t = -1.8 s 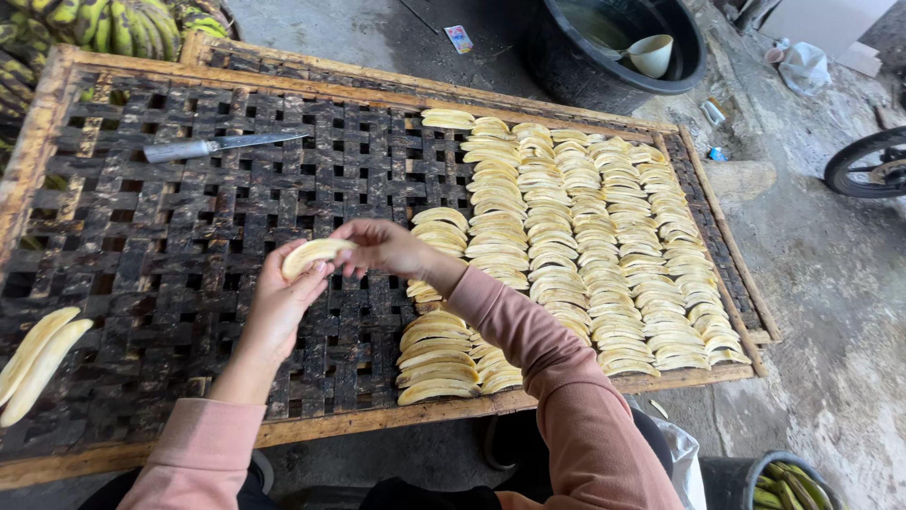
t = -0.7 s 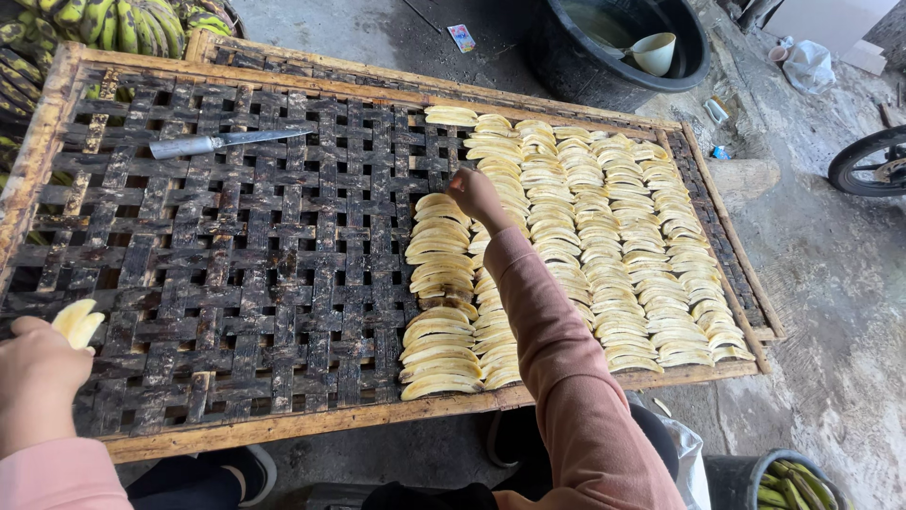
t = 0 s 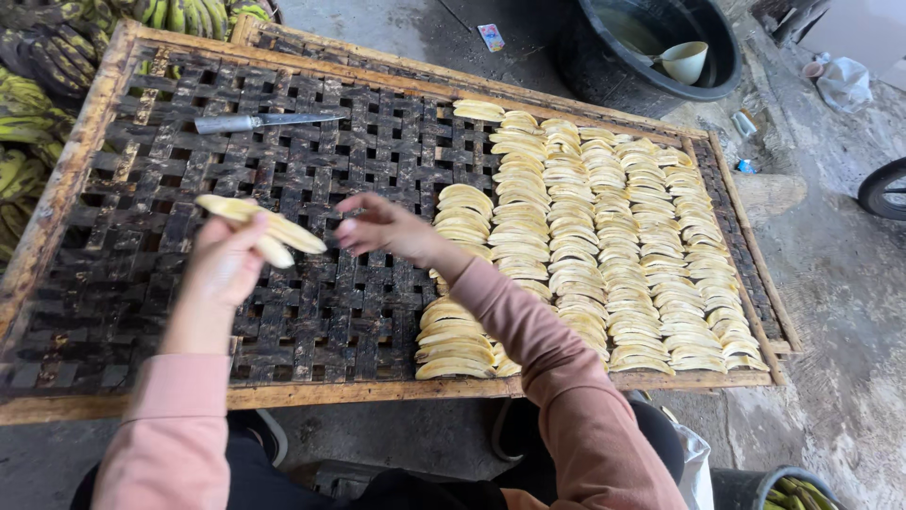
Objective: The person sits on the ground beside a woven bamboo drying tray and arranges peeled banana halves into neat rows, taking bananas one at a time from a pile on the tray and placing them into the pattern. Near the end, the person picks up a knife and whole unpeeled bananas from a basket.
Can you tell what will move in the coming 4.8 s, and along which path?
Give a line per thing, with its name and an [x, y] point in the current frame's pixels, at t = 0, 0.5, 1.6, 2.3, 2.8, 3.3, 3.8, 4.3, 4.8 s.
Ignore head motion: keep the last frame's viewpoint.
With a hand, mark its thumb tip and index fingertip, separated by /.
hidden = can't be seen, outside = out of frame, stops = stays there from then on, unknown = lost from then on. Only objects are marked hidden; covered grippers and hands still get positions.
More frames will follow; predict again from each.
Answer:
peeled banana half: [266, 221] [436, 177] [463, 129] [471, 130] [456, 125] [472, 122] stops
peeled banana half: [269, 248] [297, 234] [301, 242] [311, 237] [310, 241] [345, 231] [458, 133] [461, 139] [472, 130]
left hand: [260, 216]/[261, 206] [296, 221]/[299, 216] [297, 247]/[300, 238] [301, 253]/[303, 246] [303, 254]/[303, 244] [341, 271]/[313, 222] [343, 259]/[302, 212] [343, 265]/[306, 220] [288, 232]/[247, 200]
right hand: [352, 228]/[342, 214] [448, 157]/[448, 163] [471, 120]/[468, 122] [487, 128]/[496, 126] [453, 132]/[457, 125] [348, 241]/[341, 240] [481, 128]/[484, 129] [464, 149]/[481, 141] [281, 140]/[263, 110]

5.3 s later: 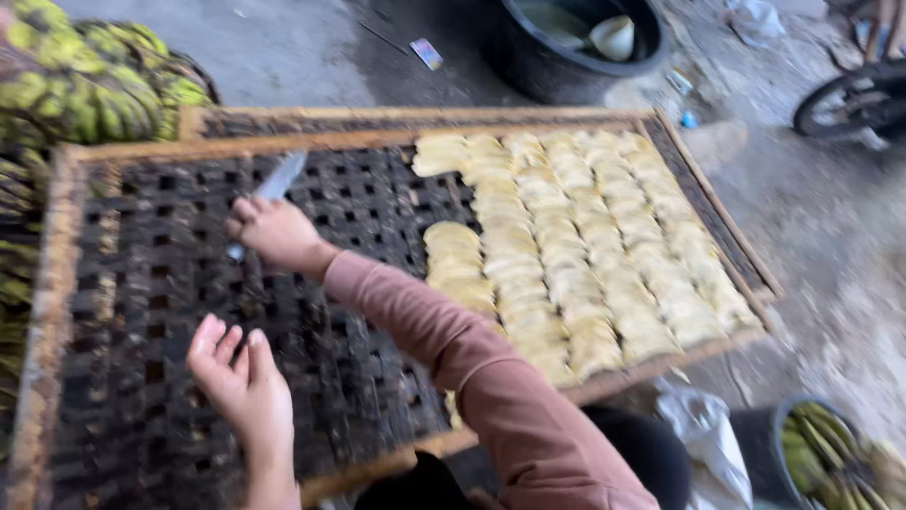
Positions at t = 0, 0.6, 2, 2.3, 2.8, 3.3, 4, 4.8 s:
knife with grey handle: [269, 195] [579, 284] outside [773, 464] [606, 320] stops
bunch of spotted green bananas: hidden outside outside outside outside outside [692, 493] [721, 479]
left hand: [262, 328]/[213, 314] [508, 386]/[507, 354] [705, 498]/[699, 484] [695, 501]/[691, 489] [706, 499]/[700, 482] [696, 506]/[695, 497] [696, 485]/[704, 480] [728, 471]/[738, 464]
right hand: [252, 252]/[234, 229] [566, 311]/[561, 308] outside outside outside outside outside [700, 508]/outside

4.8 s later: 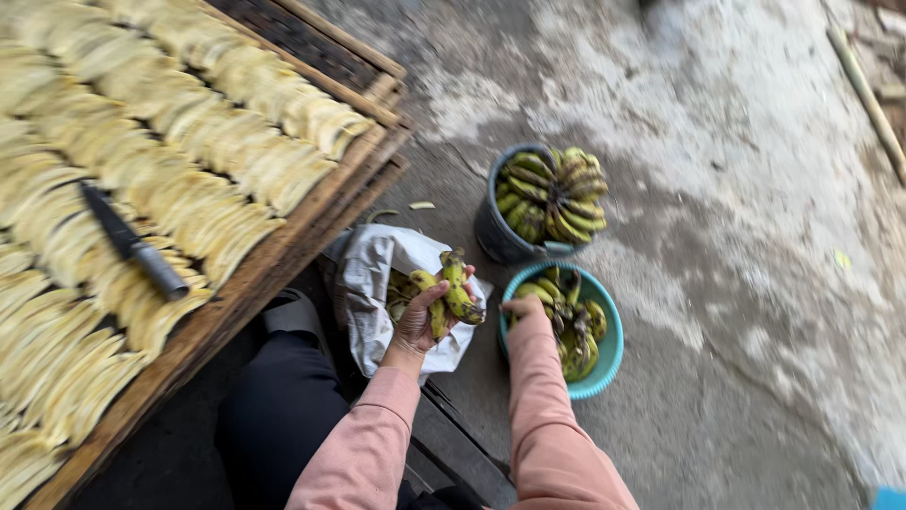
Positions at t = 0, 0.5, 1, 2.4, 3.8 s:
knife with grey handle: [130, 242] [130, 242] [130, 242] [192, 192] [473, 265]
bunch of spotted green bananas: [447, 293] outside outside outside outside
pair of small green bananas: [531, 295] [526, 302] [114, 348] outside outside
left hand: [446, 283]/[463, 264] outside outside [75, 479]/outside outside
right hand: [496, 303]/[505, 301] [508, 296]/[523, 297] [114, 342]/[87, 291] [179, 211]/[194, 170] [463, 291]/[468, 252]

